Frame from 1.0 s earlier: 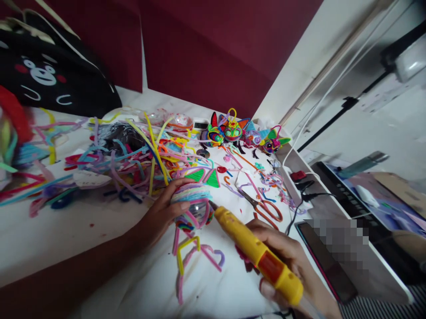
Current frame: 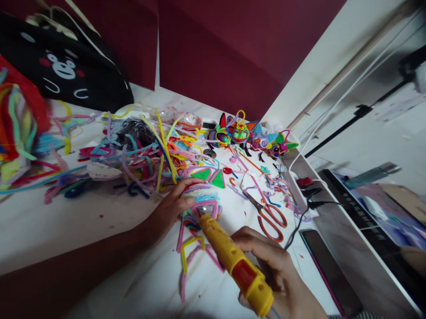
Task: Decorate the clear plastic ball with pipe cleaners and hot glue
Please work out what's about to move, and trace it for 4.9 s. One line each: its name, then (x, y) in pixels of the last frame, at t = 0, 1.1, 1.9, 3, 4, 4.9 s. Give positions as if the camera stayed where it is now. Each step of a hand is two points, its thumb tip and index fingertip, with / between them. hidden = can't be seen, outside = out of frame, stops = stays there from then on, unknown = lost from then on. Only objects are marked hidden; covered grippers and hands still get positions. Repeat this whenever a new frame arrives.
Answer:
yellow hot glue gun: (234, 261) (238, 260) (239, 261) (244, 258) (230, 265) (248, 258)
right hand: (237, 300)/(231, 270) (237, 296)/(230, 260) (239, 300)/(230, 260) (242, 298)/(237, 265) (226, 308)/(226, 280) (245, 296)/(239, 270)

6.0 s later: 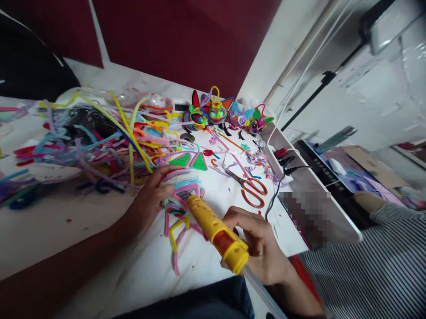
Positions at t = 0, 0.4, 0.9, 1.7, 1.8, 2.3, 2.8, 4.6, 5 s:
yellow hot glue gun: (217, 231) (207, 237) (216, 233) (238, 218) (236, 213) (221, 207) (216, 211) stops
bent yellow pipe cleaner: (175, 226) (175, 226) (175, 226) (175, 226) (175, 226) (175, 226) (178, 221) (196, 200) (195, 200)
left hand: (177, 185)/(178, 170) (176, 185)/(180, 171) (176, 186)/(179, 171) (175, 183)/(177, 170) (174, 183)/(176, 169) (171, 180)/(174, 166) (169, 178)/(173, 163) (172, 182)/(178, 166) (172, 183)/(177, 167)
right hand: (218, 270)/(217, 243) (210, 274)/(208, 248) (218, 263)/(221, 244) (237, 247)/(236, 228) (237, 232)/(236, 217) (224, 229)/(215, 217) (191, 226)/(190, 229) (195, 190)/(195, 194) (196, 192)/(194, 194)

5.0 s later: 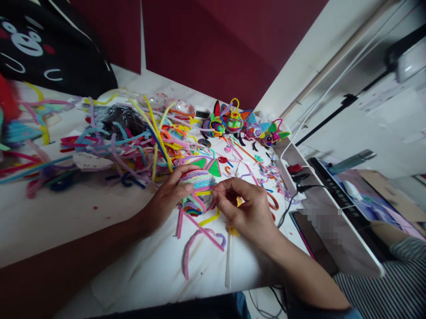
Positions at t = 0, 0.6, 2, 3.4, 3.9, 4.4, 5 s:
bent yellow pipe cleaner: (214, 204) (210, 204) (216, 200) (209, 213) (209, 213) (203, 220) (207, 212)
left hand: (193, 184)/(197, 169) (201, 195)/(198, 171) (197, 195)/(194, 170) (199, 198)/(196, 174) stops
right hand: (217, 196)/(215, 198) (217, 195)/(213, 198) (216, 197)/(215, 198) (212, 201)/(212, 204) stops

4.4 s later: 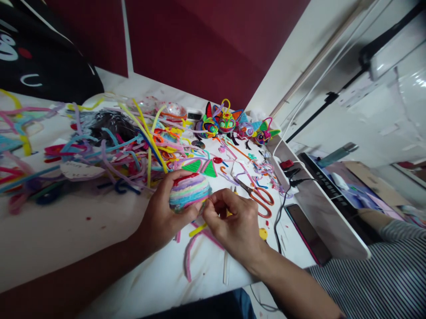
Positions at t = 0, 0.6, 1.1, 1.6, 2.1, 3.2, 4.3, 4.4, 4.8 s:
plastic ball decorated with pipe cleaners: (189, 194) (189, 195) (190, 195) (190, 194) (190, 194) (204, 196) (217, 199) stops
bent yellow pipe cleaner: (202, 222) (205, 213) (203, 214) (200, 214) (197, 213) (206, 200) (216, 191) (217, 190) (217, 186)
left hand: (197, 199)/(191, 177) (198, 197)/(189, 174) (197, 197)/(189, 176) (197, 196)/(189, 176) (195, 192)/(188, 175) (210, 181)/(209, 172) (220, 218)/(221, 181) (221, 219)/(219, 181) (220, 219)/(214, 184)
right hand: (212, 203)/(210, 210) (212, 203)/(210, 207) (210, 216)/(209, 202) (208, 219)/(205, 200) (211, 218)/(205, 196) (214, 226)/(218, 189) (222, 221)/(226, 184) (223, 219)/(226, 183) (223, 215)/(224, 184)

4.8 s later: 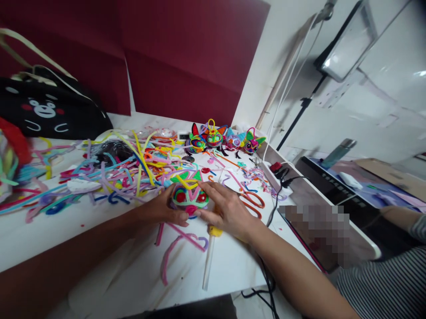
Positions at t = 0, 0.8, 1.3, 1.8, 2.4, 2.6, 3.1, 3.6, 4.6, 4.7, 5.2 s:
plastic ball decorated with pipe cleaners: (190, 197) (189, 199) (189, 199) (188, 199) (189, 201) (188, 200) (182, 208) stops
bent yellow pipe cleaner: (189, 186) (189, 188) (189, 189) (187, 197) (189, 202) (189, 202) (183, 212) (182, 214) (177, 220) stops
left hand: (191, 215)/(194, 188) (192, 212)/(192, 188) (193, 213)/(193, 189) (189, 222)/(190, 187) (187, 224)/(189, 180) (180, 201)/(190, 179) (184, 192)/(184, 184) (184, 194)/(184, 184) unknown
right hand: (196, 213)/(195, 184) (195, 215)/(195, 186) (195, 217)/(196, 187) (195, 223)/(197, 189) (194, 223)/(196, 192) (194, 224)/(195, 194) (191, 230)/(190, 202) (191, 230)/(190, 202) (192, 235)/(188, 207) stops

